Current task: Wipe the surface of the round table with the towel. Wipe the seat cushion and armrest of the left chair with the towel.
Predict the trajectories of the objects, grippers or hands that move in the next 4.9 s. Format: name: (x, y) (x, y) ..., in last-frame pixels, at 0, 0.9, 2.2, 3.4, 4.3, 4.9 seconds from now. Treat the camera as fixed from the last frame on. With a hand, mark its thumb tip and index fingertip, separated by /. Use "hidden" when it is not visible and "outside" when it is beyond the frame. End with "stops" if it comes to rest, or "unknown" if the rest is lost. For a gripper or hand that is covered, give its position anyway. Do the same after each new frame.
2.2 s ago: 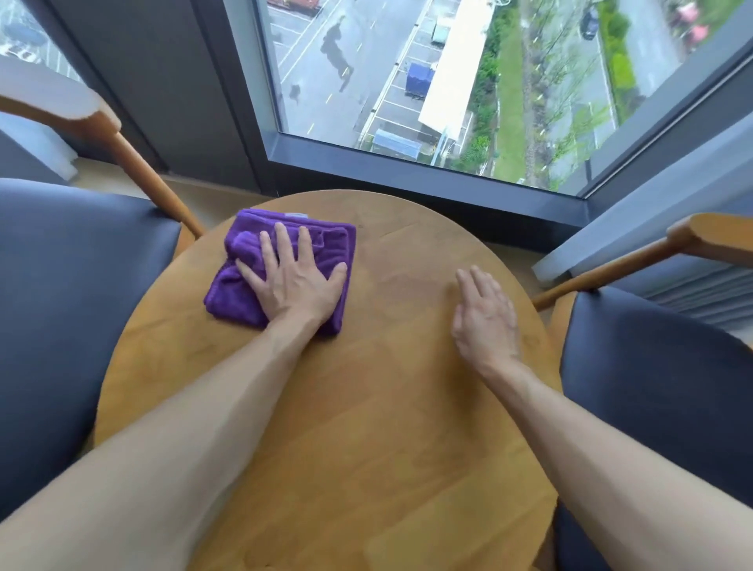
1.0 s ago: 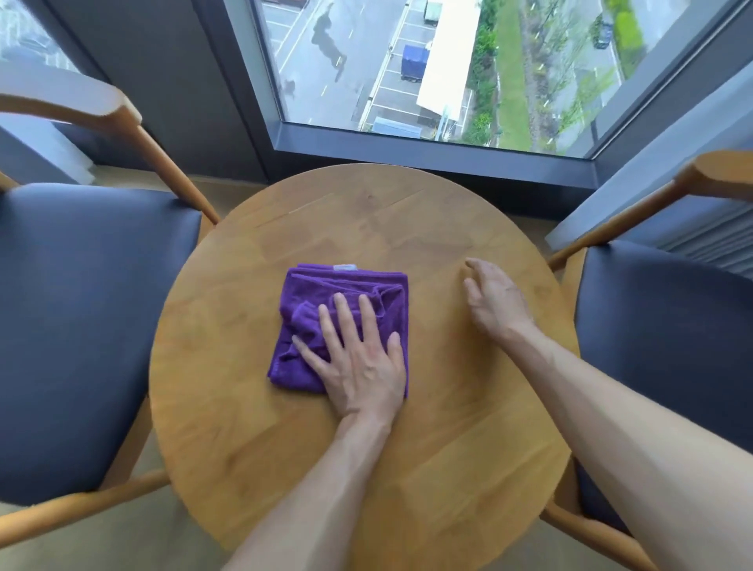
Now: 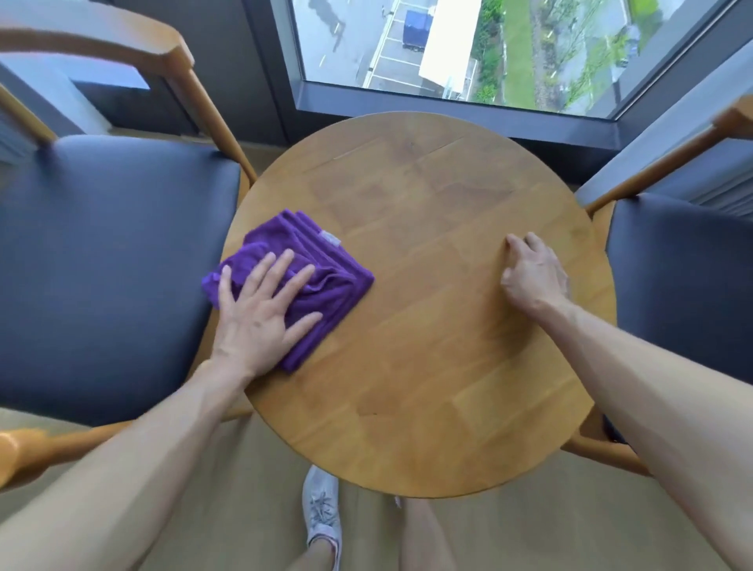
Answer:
purple towel: (289, 286) (257, 321) (372, 303) outside (67, 208) (132, 151)
left hand: (315, 314)/(307, 273) (272, 351)/(269, 302) (391, 346)/(390, 302) outside (63, 219)/(69, 193) (140, 149)/(155, 131)
right hand: (511, 268)/(512, 237) (483, 317)/(490, 283) (470, 299)/(499, 269) (84, 227)/(84, 190) (177, 209)/(173, 186) (182, 206)/(183, 176)

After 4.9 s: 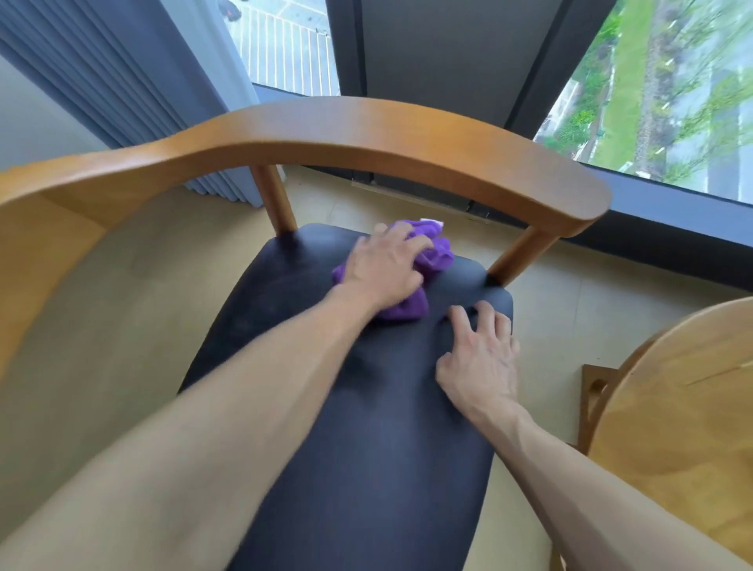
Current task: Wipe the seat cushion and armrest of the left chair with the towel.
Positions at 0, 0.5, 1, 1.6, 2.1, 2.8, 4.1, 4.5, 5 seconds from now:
purple towel: (398, 268) (417, 254) (283, 256) (391, 367) (269, 326) (186, 383) (211, 487) outside (314, 391)
left hand: (412, 271)/(427, 246) (441, 260)/(448, 247) (285, 264)/(269, 235) (358, 389)/(385, 360) (265, 346)/(267, 312) (164, 383)/(181, 344) (255, 469)/(241, 469) outside (348, 454)/(336, 379)
right hand: (456, 359)/(456, 312) (495, 337)/(489, 303) (480, 339)/(479, 308) (482, 342)/(473, 296) (452, 374)/(444, 331) (378, 433)/(374, 374) (409, 488)/(391, 443) (444, 456)/(425, 439) (432, 429)/(426, 389)

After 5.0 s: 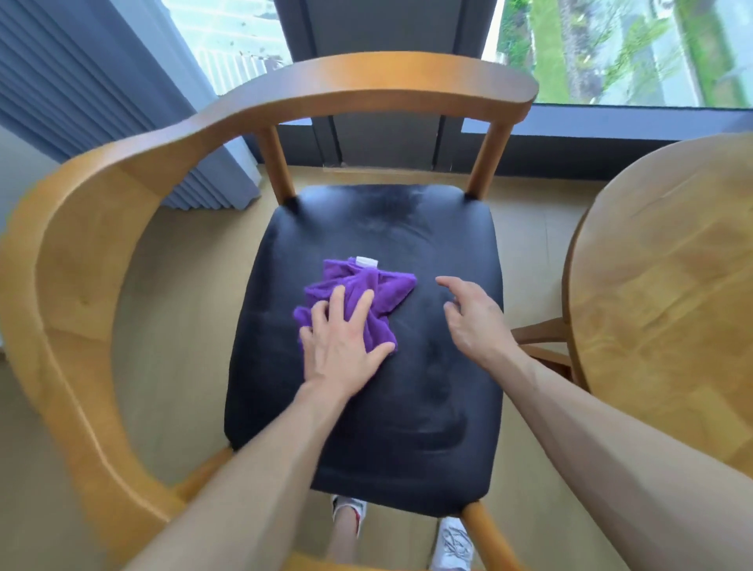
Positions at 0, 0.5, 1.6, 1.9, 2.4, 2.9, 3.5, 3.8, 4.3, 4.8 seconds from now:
purple towel: (351, 305) (364, 230) (410, 180) (472, 214) (471, 248) (474, 250) (480, 347) (457, 340) (416, 399) (453, 353)
left hand: (391, 346)/(366, 293) (376, 241)/(372, 212) (416, 181)/(415, 168) (472, 224)/(479, 227) (483, 259)/(496, 264) (466, 256)/(484, 239) (476, 355)/(484, 319) (381, 314)/(377, 269) (371, 337)/(368, 285) (371, 337)/(367, 284)
right hand: (451, 304)/(439, 281) (461, 275)/(458, 264) (463, 321)/(456, 280) (460, 322)/(458, 278) (502, 327)/(477, 316) (524, 340)/(515, 307) (524, 358)/(528, 336) (425, 353)/(456, 291) (420, 420)/(409, 378) (450, 358)/(447, 306)

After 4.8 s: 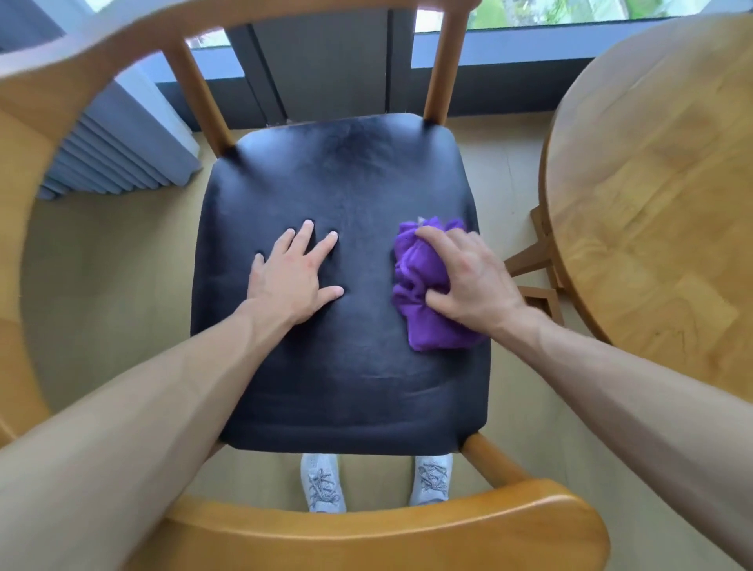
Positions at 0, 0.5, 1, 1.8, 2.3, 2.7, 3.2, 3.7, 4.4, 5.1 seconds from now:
purple towel: (434, 285) (427, 420) (472, 307) (472, 324) (365, 388) (441, 260) (301, 349) (388, 255) (218, 345) (366, 226)
left hand: (344, 285)/(331, 228) (345, 285)/(332, 228) (342, 287)/(330, 230) (336, 290)/(330, 243) (327, 288)/(330, 235) (312, 286)/(325, 237) (250, 260)/(269, 237) (263, 279)/(268, 239) (232, 231)/(258, 226) (233, 242)/(263, 250)
right hand: (431, 290)/(421, 235) (466, 433)/(430, 417) (480, 313)/(476, 271) (477, 319)/(482, 289) (387, 415)/(352, 389) (451, 264)/(428, 220) (309, 380)/(288, 346) (386, 255)/(368, 215) (200, 366)/(199, 327) (368, 223)/(361, 187)

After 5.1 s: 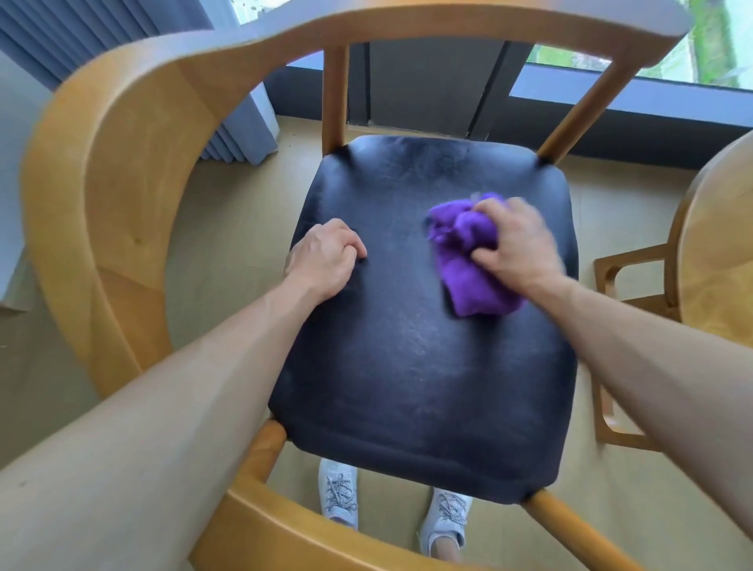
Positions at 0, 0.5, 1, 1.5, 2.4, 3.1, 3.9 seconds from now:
purple towel: (472, 254) (469, 214) (437, 183) (442, 160) (345, 194) (435, 254) (380, 203)
left hand: (341, 244)/(364, 257) (373, 289)/(340, 230) (374, 288)/(336, 228) (375, 289)/(337, 228) (371, 286)/(337, 228) (388, 234)/(371, 190) (386, 213)/(380, 154)
right hand: (476, 253)/(475, 215) (465, 197)/(478, 176) (442, 172)/(439, 137) (429, 149)/(435, 130) (340, 189)/(331, 166) (457, 197)/(454, 211) (523, 245)/(507, 225)

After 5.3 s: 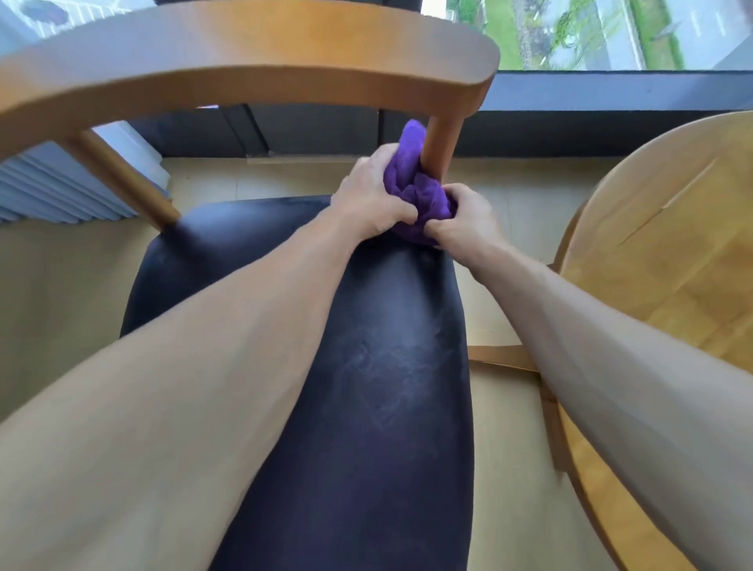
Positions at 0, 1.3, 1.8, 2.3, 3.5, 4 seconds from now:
purple towel: (416, 192) (407, 239) (402, 191) (458, 136) (227, 250) (130, 157)
left hand: (414, 218)/(413, 160) (365, 207)/(341, 177) (349, 139)/(332, 139) (415, 117)/(423, 105) (170, 262)/(172, 239) (85, 143)/(140, 153)
right hand: (429, 227)/(427, 199) (465, 210)/(443, 202) (518, 188)/(508, 180) (472, 105)/(464, 80) (287, 233)/(273, 206) (146, 160)/(109, 139)

